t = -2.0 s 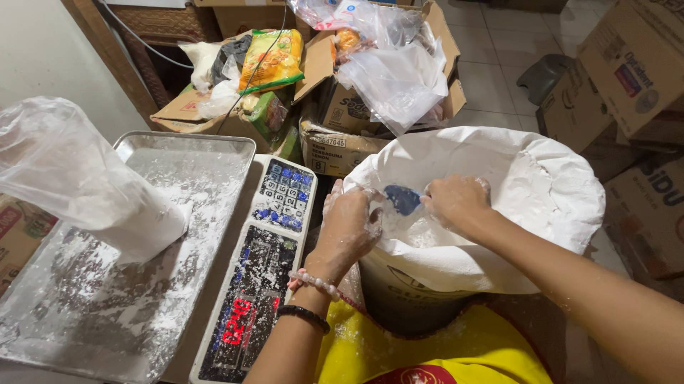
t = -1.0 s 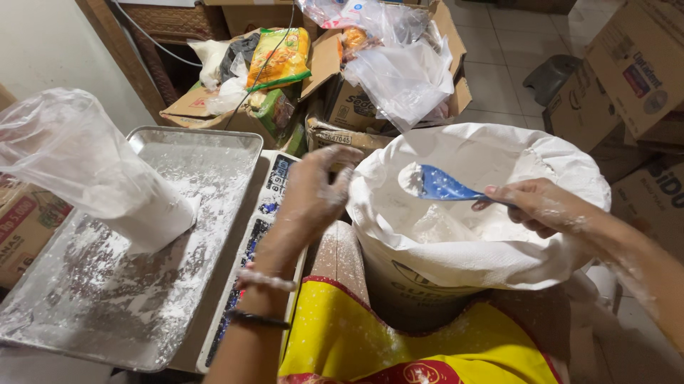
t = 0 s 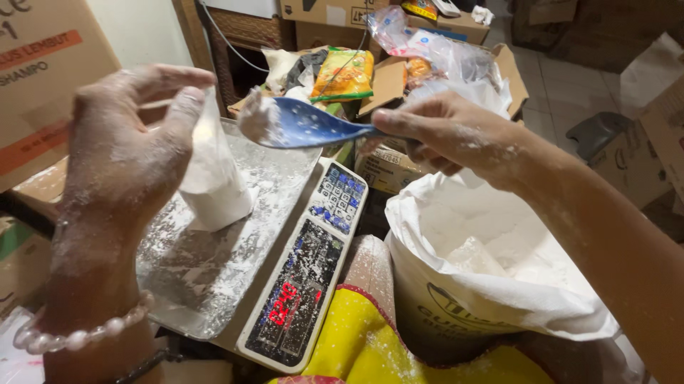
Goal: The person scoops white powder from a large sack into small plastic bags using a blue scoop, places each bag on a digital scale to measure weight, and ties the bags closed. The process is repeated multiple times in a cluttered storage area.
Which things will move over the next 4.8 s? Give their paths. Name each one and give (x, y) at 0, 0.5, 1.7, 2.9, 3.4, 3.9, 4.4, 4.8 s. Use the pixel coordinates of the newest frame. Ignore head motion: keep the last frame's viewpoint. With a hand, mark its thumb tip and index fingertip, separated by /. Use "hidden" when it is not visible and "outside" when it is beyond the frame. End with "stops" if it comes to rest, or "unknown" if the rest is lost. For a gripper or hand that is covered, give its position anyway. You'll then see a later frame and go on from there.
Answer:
blue plastic scoop: (307, 125) (188, 71) (132, 62) (193, 53) (251, 86) (367, 164) (476, 196) (437, 227)
small clear plastic bag of white powder: (210, 165) (187, 157) (185, 160) (190, 153) stops
left hand: (193, 98)/(202, 86) (109, 116)/(72, 95) (87, 105)/(70, 92) (106, 146)/(103, 140) (166, 180)/(186, 167) (304, 199)/(318, 178) (401, 223)/(405, 193) (408, 226)/(415, 204)
right hand: (382, 121)/(373, 149) (241, 40)/(262, 75) (193, 31)/(223, 32) (267, 33)/(287, 42) (312, 71)/(331, 72) (406, 149)/(422, 154) (502, 189)/(518, 181) (459, 218)/(458, 208)

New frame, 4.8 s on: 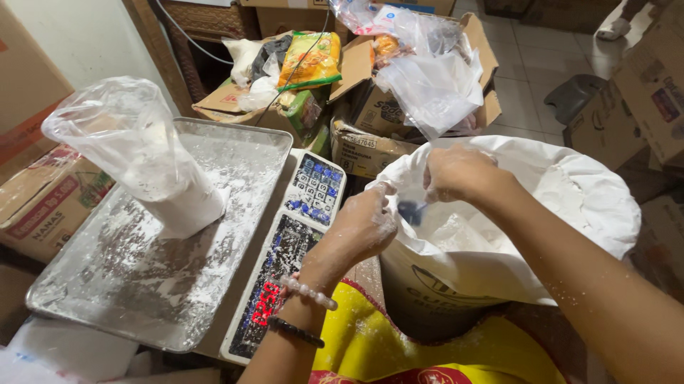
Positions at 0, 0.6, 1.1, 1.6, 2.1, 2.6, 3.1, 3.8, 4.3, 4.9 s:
blue plastic scoop: (411, 211) (410, 245) stops
small clear plastic bag of white powder: (147, 160) (147, 160) (147, 160) (147, 160) (130, 170) (127, 175) (108, 176) (109, 179) (106, 181) (154, 193)
left hand: (381, 214)/(388, 190) (322, 202)/(337, 175) (206, 199)/(225, 162) (95, 222)/(130, 199) outside/(28, 158) (10, 131)/(8, 131) outside outside (16, 145)/(27, 137) (158, 196)/(145, 181)
right hand: (433, 200)/(432, 189) (337, 192)/(347, 178) (233, 181)/(242, 177) (154, 109)/(178, 123) (85, 118)/(129, 123) (108, 115)/(107, 110) (93, 96)/(80, 87) (69, 130)/(76, 112) (58, 152)/(67, 94) (90, 174)/(89, 178)

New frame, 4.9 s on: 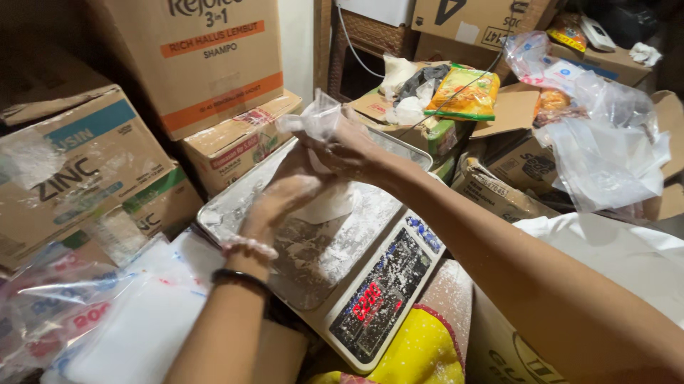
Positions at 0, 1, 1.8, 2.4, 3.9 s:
small clear plastic bag of white powder: (326, 171) (321, 170) (316, 172) (331, 196) (328, 182)
left hand: (348, 177)/(336, 161) (319, 135)/(306, 136) (317, 124)/(304, 129) (328, 132)/(316, 134) (329, 134)/(334, 107)
right hand: (307, 142)/(300, 144) (311, 129)/(303, 134) (302, 145)/(289, 162) (319, 132)/(319, 123) (328, 113)/(329, 120)

